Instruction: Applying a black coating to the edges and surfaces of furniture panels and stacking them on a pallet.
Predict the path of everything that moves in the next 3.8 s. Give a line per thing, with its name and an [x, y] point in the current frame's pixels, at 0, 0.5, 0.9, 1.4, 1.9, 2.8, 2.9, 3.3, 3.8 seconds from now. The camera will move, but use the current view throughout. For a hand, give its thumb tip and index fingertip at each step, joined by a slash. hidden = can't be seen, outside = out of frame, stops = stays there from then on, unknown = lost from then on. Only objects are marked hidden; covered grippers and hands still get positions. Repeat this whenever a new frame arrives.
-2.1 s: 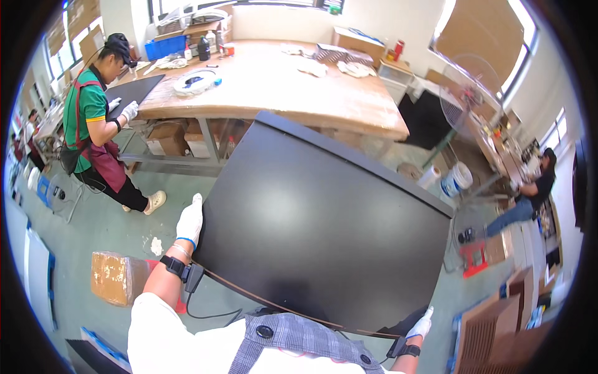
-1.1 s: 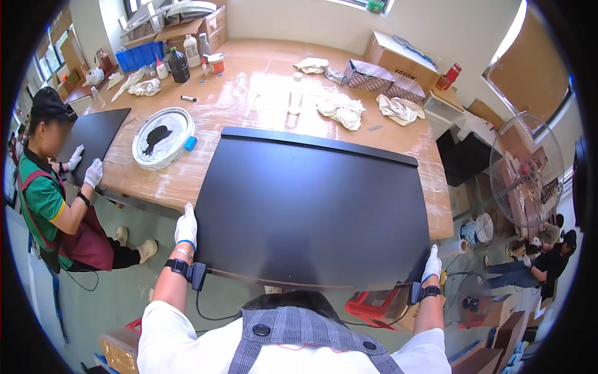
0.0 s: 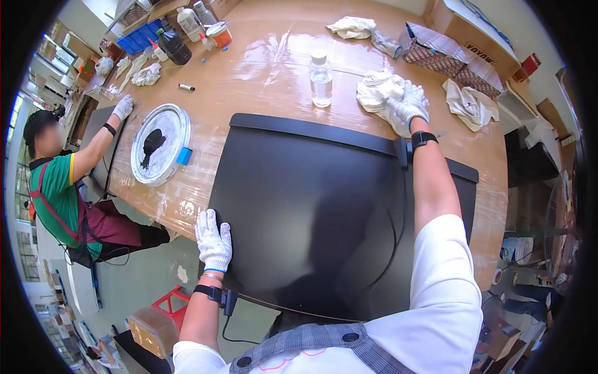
large white rag: [385, 96] [381, 133] [345, 188] [245, 194] [228, 158] [218, 175] [215, 160] [220, 239] [223, 291]
left hand: [225, 226]/[209, 211] [225, 227]/[210, 212] [230, 226]/[213, 210] [234, 227]/[217, 211] [236, 228]/[218, 212] [237, 227]/[219, 213] [236, 227]/[218, 213] [209, 249]/[200, 240] [192, 271]/[192, 264]
right hand: [387, 101]/[405, 81] [438, 134]/[430, 111] [368, 173]/[384, 154] [273, 181]/[275, 169] [230, 164]/[231, 150] [241, 176]/[236, 154] [236, 164]/[234, 139] [263, 227]/[245, 211] [249, 302]/[231, 288]

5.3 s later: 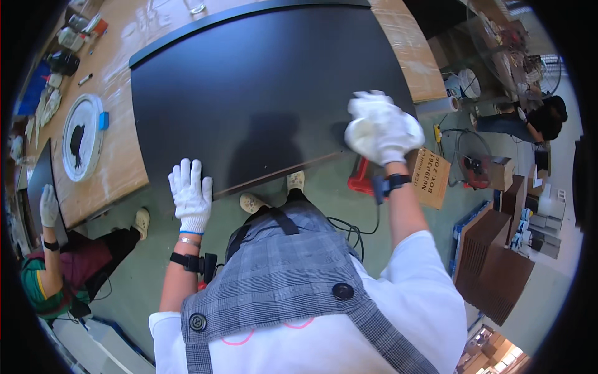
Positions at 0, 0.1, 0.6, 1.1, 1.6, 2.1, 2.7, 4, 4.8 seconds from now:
large white rag: [378, 133] [422, 127] [278, 130] [338, 77] [359, 50] stops
small metal scraper blade: outside outside outside outside outside hidden hidden [278, 161] [277, 162]
left hand: [207, 178]/[197, 160] [206, 180]/[196, 163] [196, 158]/[183, 143] [198, 160]/[186, 144] [194, 171]/[182, 153] [192, 173]/[179, 157] [191, 165]/[177, 149] [193, 152]/[180, 140] unknown
right hand: [358, 128]/[366, 117] [426, 122]/[430, 123] [268, 162]/[253, 147] [328, 84]/[334, 62] [341, 5]/[355, 6] outside outside [290, 165]/[279, 153] [287, 165]/[279, 155]

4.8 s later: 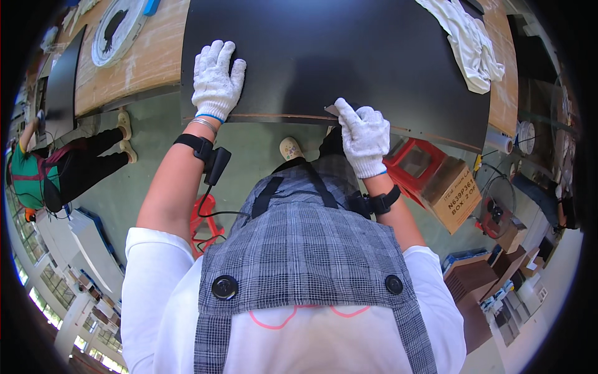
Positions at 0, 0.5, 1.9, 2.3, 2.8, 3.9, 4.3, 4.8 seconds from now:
small metal scraper blade: [333, 109] [333, 107] [333, 109] [334, 109] [340, 111] [395, 102] [341, 67] [346, 72]
right hand: [343, 117]/[339, 102] [343, 117]/[340, 101] [343, 119]/[340, 103] [344, 118]/[341, 102] [350, 117]/[350, 102] [396, 112]/[394, 108] [348, 75]/[347, 71] [349, 82]/[347, 81]

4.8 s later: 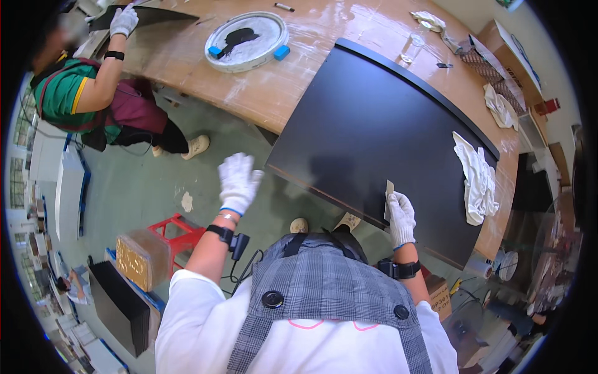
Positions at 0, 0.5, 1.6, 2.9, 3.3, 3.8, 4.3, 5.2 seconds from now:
small metal scraper blade: [390, 189] [453, 174] [490, 139] [439, 112] [439, 112] [438, 111] [440, 109] hidden
left hand: [258, 175]/[248, 157] [276, 140]/[267, 115] [333, 110]/[332, 92] [343, 114]/[342, 95] stops
right hand: [389, 196]/[387, 195] [450, 180]/[447, 182] [489, 144]/[487, 143] [443, 120]/[443, 117] [445, 121]/[443, 113] [445, 122]/[442, 111] [449, 119]/[443, 109] [449, 119]/[440, 105]

